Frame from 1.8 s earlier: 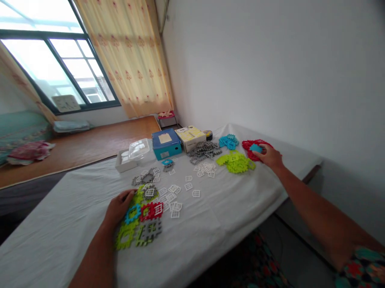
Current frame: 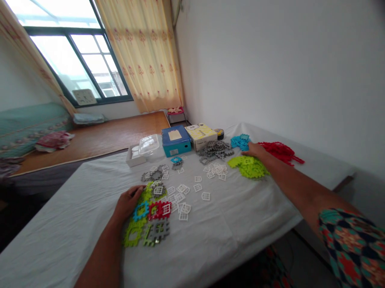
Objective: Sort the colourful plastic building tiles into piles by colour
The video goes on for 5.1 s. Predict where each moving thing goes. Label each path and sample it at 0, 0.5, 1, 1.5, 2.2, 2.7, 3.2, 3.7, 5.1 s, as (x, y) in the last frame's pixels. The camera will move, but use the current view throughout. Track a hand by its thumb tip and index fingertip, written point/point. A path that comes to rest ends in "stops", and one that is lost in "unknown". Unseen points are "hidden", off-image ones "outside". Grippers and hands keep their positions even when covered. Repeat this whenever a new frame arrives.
blue plastic frame tile: (176, 160) (176, 160) (176, 160) (176, 162) (189, 168) (247, 140) hidden hidden hidden
blue plastic frame tile: (141, 210) (141, 210) (141, 210) (141, 210) (141, 210) (141, 210) (141, 210) (141, 210) (244, 137)
right hand: (242, 153)/(247, 148) (244, 144)/(250, 137) (210, 160)/(206, 157) (175, 165)/(175, 161) (192, 175)/(190, 163) (246, 142)/(249, 136) (231, 137)/(231, 133) (156, 204)/(152, 198) (243, 136)/(248, 135)

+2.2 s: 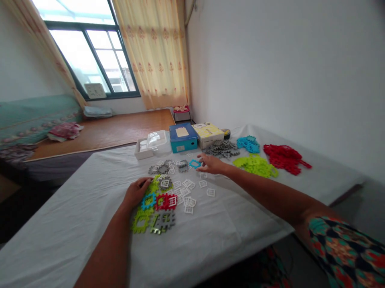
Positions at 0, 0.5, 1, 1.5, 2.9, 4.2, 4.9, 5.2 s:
blue plastic frame tile: (195, 164) (254, 141) hidden hidden hidden hidden hidden hidden
blue plastic frame tile: (149, 201) (149, 201) (149, 201) (149, 201) (251, 138) hidden hidden hidden
white window tile: (211, 192) (211, 192) (211, 192) (211, 192) (211, 192) (211, 192) (211, 196) (216, 179)
left hand: (151, 181)/(153, 180) (151, 180)/(152, 180) (151, 180)/(153, 180) (150, 180)/(154, 180) (150, 179)/(151, 180) (150, 195)/(152, 191) (142, 195)/(148, 194) (142, 194)/(148, 195)
right hand: (198, 171)/(196, 159) (252, 143)/(255, 138) (238, 137)/(238, 133) (162, 195)/(159, 189) (250, 137)/(254, 136) (208, 189)/(204, 185) (208, 199)/(205, 191) (215, 179)/(211, 178)

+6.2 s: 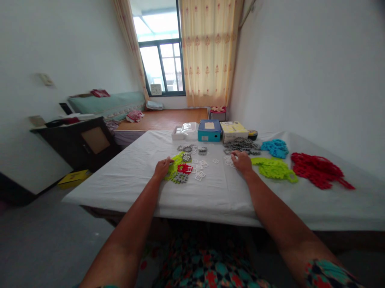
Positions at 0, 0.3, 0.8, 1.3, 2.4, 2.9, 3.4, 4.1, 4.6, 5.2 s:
white window tile: (215, 161) (215, 161) (214, 162) (234, 157) hidden hidden hidden hidden hidden hidden
white window tile: hidden hidden hidden hidden (202, 166) (224, 157) hidden hidden hidden hidden
white window tile: hidden hidden hidden hidden hidden hidden (202, 172) (231, 154) hidden hidden
right hand: (234, 153)/(233, 153) (228, 160)/(227, 157) (214, 164)/(213, 163) (235, 154)/(233, 153) (203, 167)/(202, 166) (223, 157)/(225, 160) (202, 178)/(199, 172) (230, 154)/(230, 154) (204, 167)/(200, 163) (201, 170)/(201, 169)

